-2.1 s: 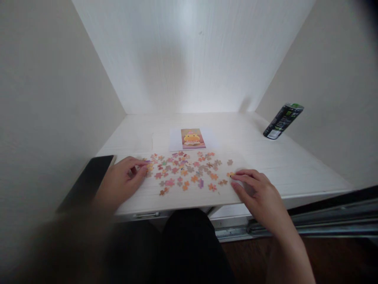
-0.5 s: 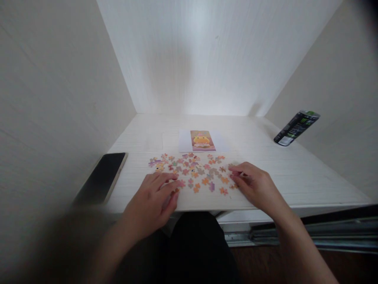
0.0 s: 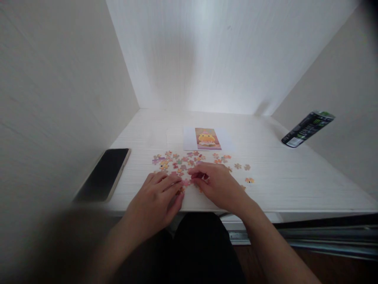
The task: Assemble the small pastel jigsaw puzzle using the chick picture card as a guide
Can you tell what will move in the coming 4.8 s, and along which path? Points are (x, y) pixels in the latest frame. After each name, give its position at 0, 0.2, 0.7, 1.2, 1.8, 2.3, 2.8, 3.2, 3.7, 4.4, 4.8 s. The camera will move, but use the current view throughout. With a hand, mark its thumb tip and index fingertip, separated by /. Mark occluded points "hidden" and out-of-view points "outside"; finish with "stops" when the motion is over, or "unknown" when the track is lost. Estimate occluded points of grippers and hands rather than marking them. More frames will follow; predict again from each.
left hand: (181, 195)/(186, 188) (180, 195)/(185, 187) (183, 199)/(188, 185) (185, 201)/(189, 185) (182, 199)/(187, 186) (181, 198)/(187, 186) (173, 191)/(182, 182) (177, 197)/(188, 190) (178, 200)/(191, 187) (183, 202)/(189, 191) (199, 217)/(201, 201)
right hand: (195, 178)/(189, 176) (195, 179)/(188, 176) (193, 181)/(188, 177) (197, 186)/(192, 180) (199, 185)/(195, 178) (198, 185)/(195, 178) (200, 188)/(197, 181) (198, 190)/(199, 181) (197, 189)/(199, 179) (200, 189)/(196, 178) (195, 173)/(189, 170)

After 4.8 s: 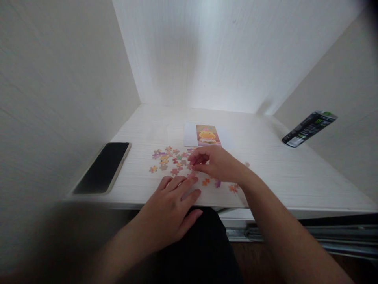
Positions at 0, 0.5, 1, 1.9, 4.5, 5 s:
left hand: (198, 212)/(199, 196) (201, 239)/(202, 197) (195, 236)/(200, 197) (194, 233)/(200, 197) unknown
right hand: (195, 168)/(189, 166) (190, 172)/(180, 170) (190, 170)/(182, 170) (190, 173)/(187, 173) (245, 109)/(243, 123) (243, 110)/(243, 124)

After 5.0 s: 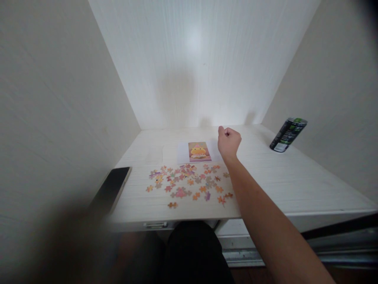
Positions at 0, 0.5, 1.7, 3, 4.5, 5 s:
right hand: (222, 128)/(223, 139) (221, 128)/(222, 140) (221, 127)/(222, 139) (202, 134)/(204, 142) (211, 130)/(211, 139) (206, 134)/(207, 143)

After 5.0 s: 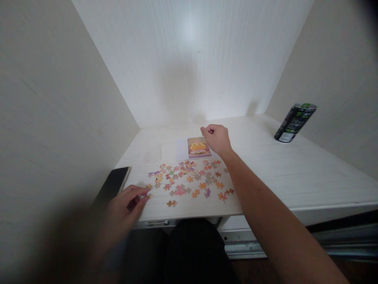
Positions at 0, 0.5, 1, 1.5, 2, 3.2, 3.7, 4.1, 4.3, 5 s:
left hand: (149, 199)/(151, 192) (148, 198)/(149, 193) (148, 198)/(149, 191) (148, 198)/(149, 191) (146, 196)/(150, 192) (161, 171)/(161, 168) (162, 171)/(161, 169) (161, 169)/(160, 167) (185, 170)/(186, 170) (207, 181)/(213, 182)
right hand: (203, 128)/(205, 137) (196, 144)/(198, 148) (212, 156)/(212, 157) (218, 162)/(220, 161) (192, 157)/(187, 157) (191, 143)/(188, 144) (196, 139)/(193, 140) (201, 134)/(198, 134) (223, 121)/(220, 120) (230, 120)/(227, 118)

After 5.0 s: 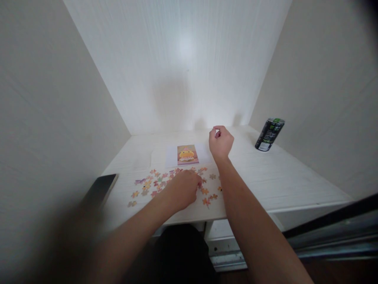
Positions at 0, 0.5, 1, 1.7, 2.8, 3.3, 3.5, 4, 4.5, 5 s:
grey-green jigsaw piece: hidden hidden (181, 162) (173, 164) (176, 186) (177, 187) (177, 187) (176, 188) (176, 188) (174, 182)
left hand: (194, 188)/(199, 189) (198, 187)/(203, 189) (180, 163)/(178, 159) (171, 167)/(169, 164) (161, 212)/(169, 200) stops
right hand: (215, 130)/(213, 129) (216, 131)/(214, 130) (191, 142)/(191, 145) (176, 166)/(178, 170) (179, 186)/(183, 186) (179, 185)/(184, 186) (178, 184)/(184, 185) (180, 186)/(182, 187) (179, 185)/(183, 185) (176, 181)/(180, 184)

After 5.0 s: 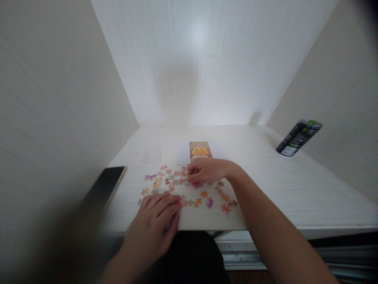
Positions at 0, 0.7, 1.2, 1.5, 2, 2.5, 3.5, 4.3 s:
grey-green jigsaw piece: (189, 182) hidden hidden hidden (189, 192) (190, 194) (189, 195) (190, 191)
right hand: (191, 182)/(194, 185) (190, 182)/(193, 182) (194, 184)/(192, 181) (194, 184)/(191, 183) (192, 191)/(188, 190) (194, 195)/(191, 191) (192, 195)/(193, 191) (197, 190)/(190, 190)

